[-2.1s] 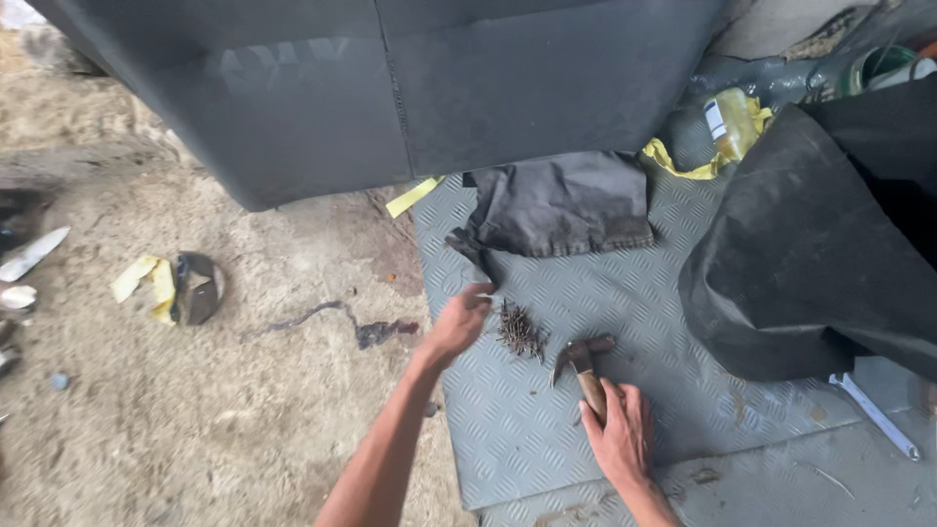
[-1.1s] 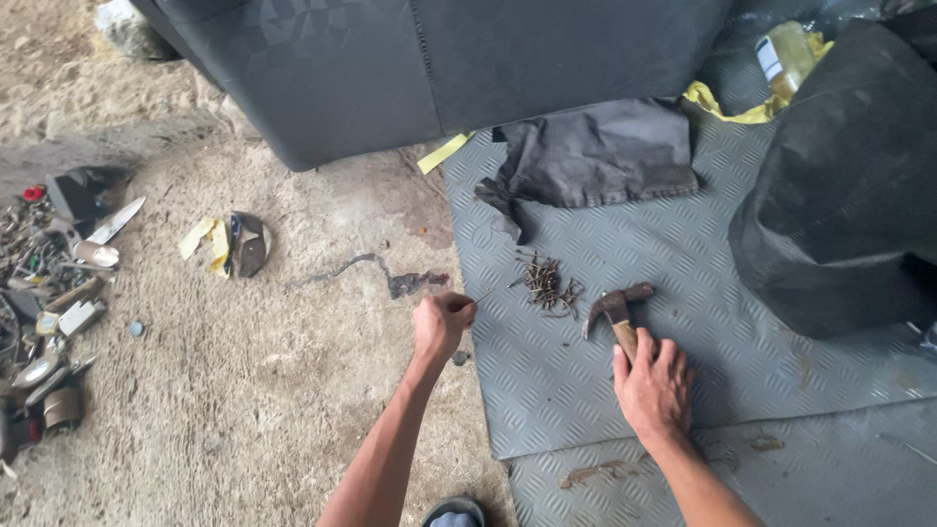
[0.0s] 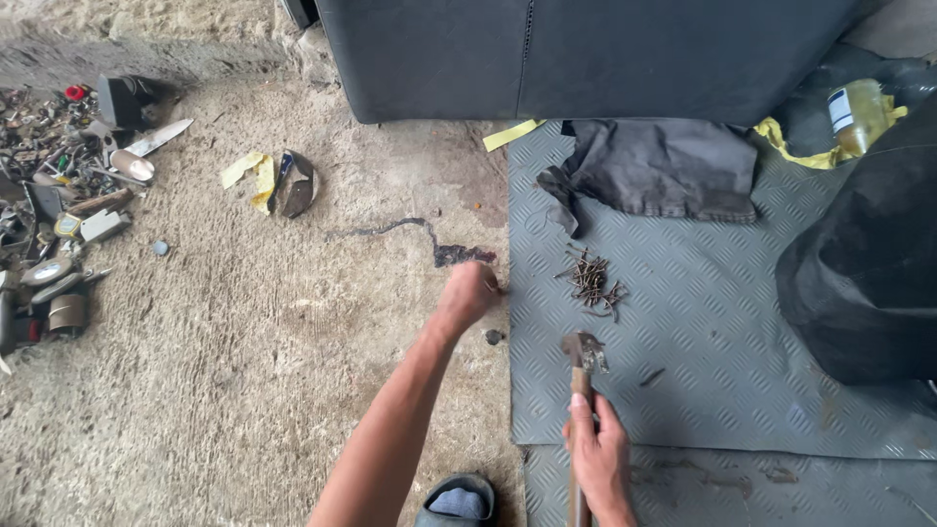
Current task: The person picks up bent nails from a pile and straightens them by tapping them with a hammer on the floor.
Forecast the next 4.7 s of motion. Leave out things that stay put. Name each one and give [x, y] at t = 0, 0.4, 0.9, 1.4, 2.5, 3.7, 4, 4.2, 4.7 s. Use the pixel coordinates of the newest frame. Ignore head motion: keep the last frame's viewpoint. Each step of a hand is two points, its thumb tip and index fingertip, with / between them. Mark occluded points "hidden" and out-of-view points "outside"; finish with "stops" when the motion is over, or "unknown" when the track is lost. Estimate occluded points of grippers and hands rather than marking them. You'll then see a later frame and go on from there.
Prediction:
claw hammer with wooden handle: [581, 392] [562, 393] [509, 350] [503, 337] [500, 332] [516, 336] [557, 351] [569, 366] [663, 403]
rusty bent nail: [502, 291] [485, 307] [476, 313] [475, 309] [480, 306] [481, 304] [477, 300] [477, 299] [487, 294]
left hand: [505, 292]/[496, 290] [470, 310]/[468, 303] [465, 312]/[463, 308] [463, 312]/[462, 304] [456, 315]/[463, 305] [457, 310]/[464, 303] [456, 305]/[456, 298] [463, 303]/[459, 301] [477, 297]/[479, 290]
right hand: [577, 401]/[567, 403] [561, 394]/[547, 387] [498, 347]/[508, 309] [495, 336]/[490, 295] [494, 339]/[489, 300] [510, 345]/[513, 309] [548, 360]/[560, 325] [557, 372]/[581, 342] [647, 409]/[679, 393]

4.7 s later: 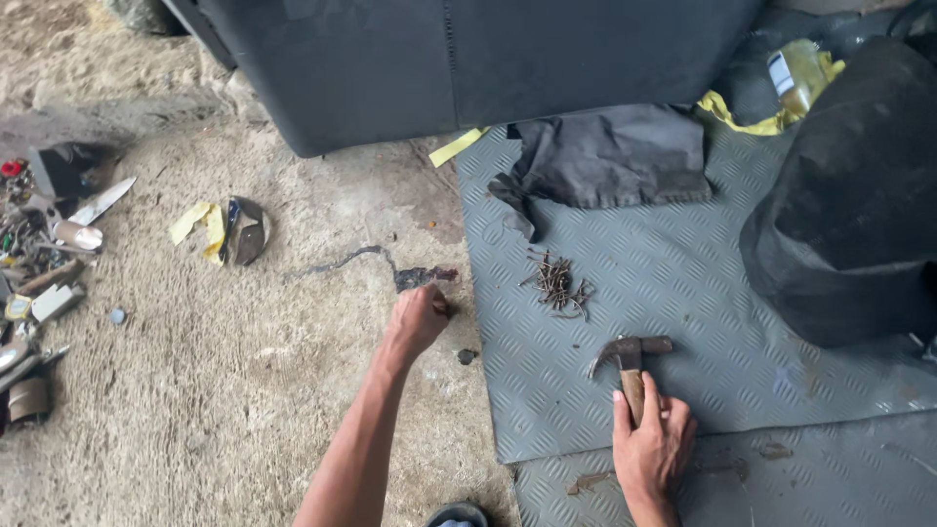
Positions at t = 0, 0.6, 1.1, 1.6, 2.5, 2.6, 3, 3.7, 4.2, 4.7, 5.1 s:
claw hammer with wooden handle: [632, 388] [632, 380] [631, 382] [636, 384] [448, 365] [453, 364] [445, 361] [456, 359] [453, 360] stops
rusty bent nail: [449, 306] [541, 256] hidden hidden hidden hidden hidden hidden hidden hidden hidden
left hand: [440, 311]/[441, 304] [528, 263]/[532, 253] [517, 246]/[522, 249] [426, 326]/[426, 317] [421, 328]/[418, 323] stops
right hand: [618, 397]/[646, 376] [619, 392]/[649, 373] [619, 393]/[647, 375] [621, 391]/[651, 374] [430, 363]/[435, 320] [439, 368]/[442, 322] [428, 358]/[433, 318] [440, 358]/[445, 315] [438, 363]/[445, 320] [441, 364]/[448, 321] [432, 362]/[434, 318]

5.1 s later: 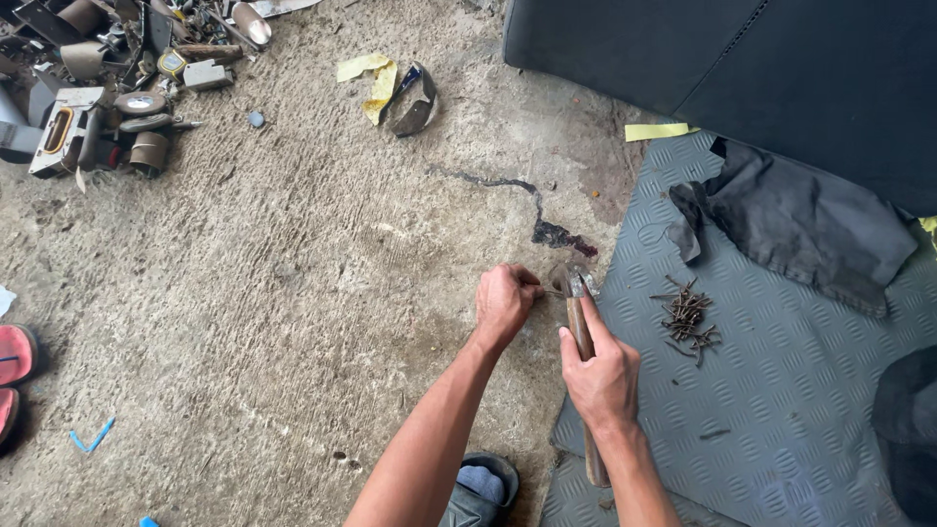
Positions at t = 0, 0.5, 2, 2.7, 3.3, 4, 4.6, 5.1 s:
claw hammer with wooden handle: [581, 335] [576, 337] [587, 340] [669, 404] [724, 470] [724, 472] [719, 473] [709, 469]
rusty bent nail: [549, 291] [548, 295] [555, 293] [577, 296] [599, 299] [529, 344] [744, 309] hidden
left hand: [539, 289]/[537, 283] [538, 289]/[537, 284] [542, 288]/[537, 284] [540, 305]/[537, 290] [599, 307]/[600, 302] [539, 344]/[541, 338] [732, 295]/[742, 307] [697, 304]/[688, 289]
right hand: [563, 330]/[585, 290] [559, 334]/[580, 292] [574, 337]/[596, 299] [653, 397]/[692, 378] [702, 469]/[742, 461] [704, 476]/[744, 466] [698, 478]/[737, 469] [690, 479]/[724, 467]

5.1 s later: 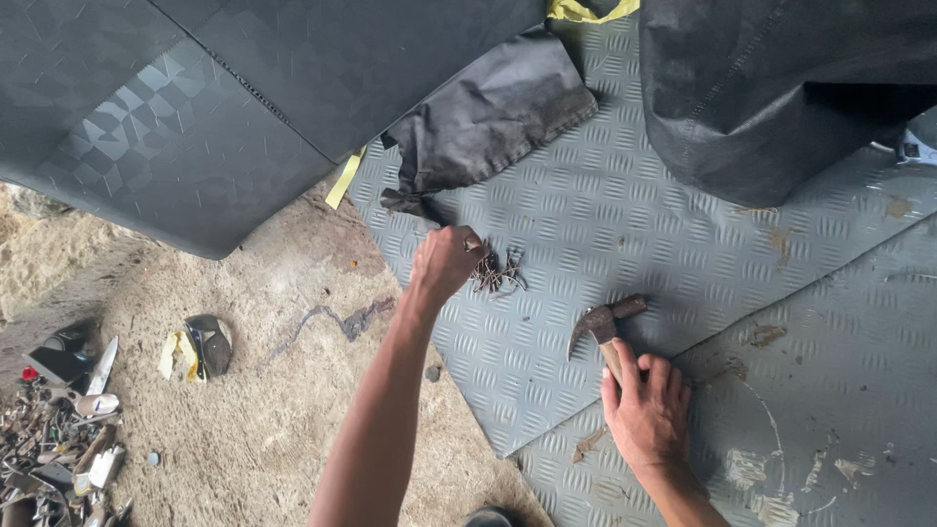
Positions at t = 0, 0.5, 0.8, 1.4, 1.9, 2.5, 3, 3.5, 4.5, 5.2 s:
claw hammer with wooden handle: [611, 356] [612, 355] [610, 357] [612, 357] [617, 352] [629, 354] [434, 367] [396, 364] [401, 363] [409, 360]
rusty bent nail: hidden hidden hidden [439, 260] [410, 343] [405, 337] [401, 331] stops
left hand: [486, 249]/[475, 243] [486, 233]/[481, 229] [472, 231]/[469, 232] [421, 249]/[428, 247] [404, 345]/[395, 334] [395, 343]/[401, 333] stops
right hand: [606, 378]/[618, 343] [606, 375]/[620, 343] [605, 376]/[619, 342] [607, 377]/[620, 343] [609, 364]/[622, 332] [616, 380]/[655, 374] [439, 382]/[434, 331] [405, 377]/[381, 343] [408, 377]/[391, 341] [418, 371]/[393, 337]

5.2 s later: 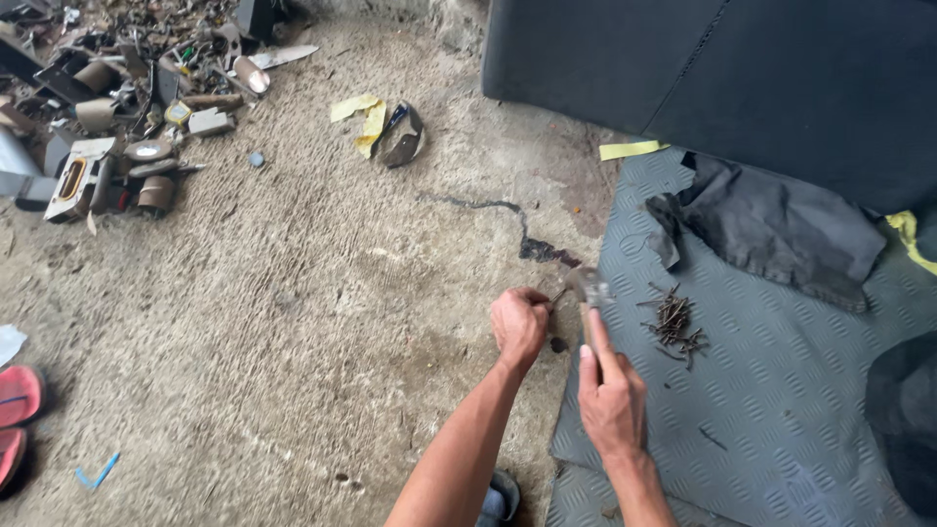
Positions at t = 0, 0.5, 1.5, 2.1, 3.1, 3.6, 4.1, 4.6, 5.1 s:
claw hammer with wooden handle: [591, 337] [586, 336] [588, 331] [593, 323] [721, 477] [725, 457] [733, 460] stops
rusty bent nail: [559, 296] [557, 295] [558, 296] [558, 293] [585, 299] [637, 290] [649, 291] [634, 280] [634, 280]
left hand: [543, 302]/[547, 293] [546, 303]/[545, 294] [551, 305]/[545, 296] [548, 301]/[545, 295] [588, 304]/[584, 302] [641, 278]/[635, 291] [647, 291]/[641, 288] [549, 295]/[541, 290] [553, 305]/[549, 300]
right hand: [587, 350]/[598, 309] [582, 353]/[592, 313] [585, 344]/[592, 304] [587, 337]/[600, 299] [699, 497]/[738, 493] [753, 464]/[782, 465] [761, 463]/[776, 461] [758, 461]/[768, 460] [735, 454]/[758, 459]

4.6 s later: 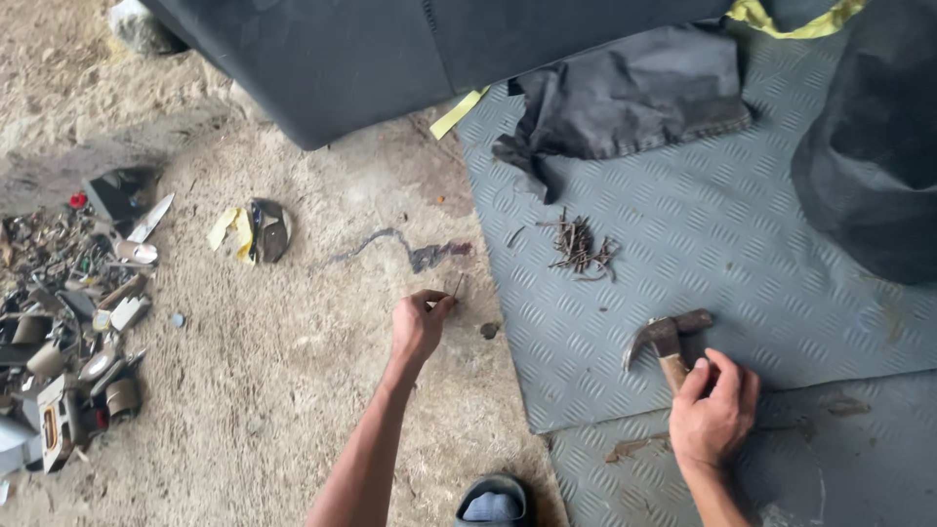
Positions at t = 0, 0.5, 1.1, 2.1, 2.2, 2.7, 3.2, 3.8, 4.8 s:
claw hammer with wooden handle: [675, 372] [677, 376] [597, 369] [448, 327] [443, 321] [448, 329] [649, 380] [675, 394] [677, 386]
left hand: [451, 301]/[447, 298] [453, 310]/[451, 306] [443, 311]/[439, 309] [447, 315]/[442, 310] [445, 313]/[443, 312] [446, 312]/[443, 312] [447, 290]/[438, 292] [457, 255]/[467, 244] [558, 251]/[550, 247]
right hand: [702, 362]/[710, 356] [675, 366]/[699, 360] [586, 380]/[599, 354] [447, 330]/[435, 296] [443, 328]/[432, 295] [443, 330]/[435, 301] [638, 389]/[661, 371] [663, 405]/[692, 386] [665, 403]/[697, 379]

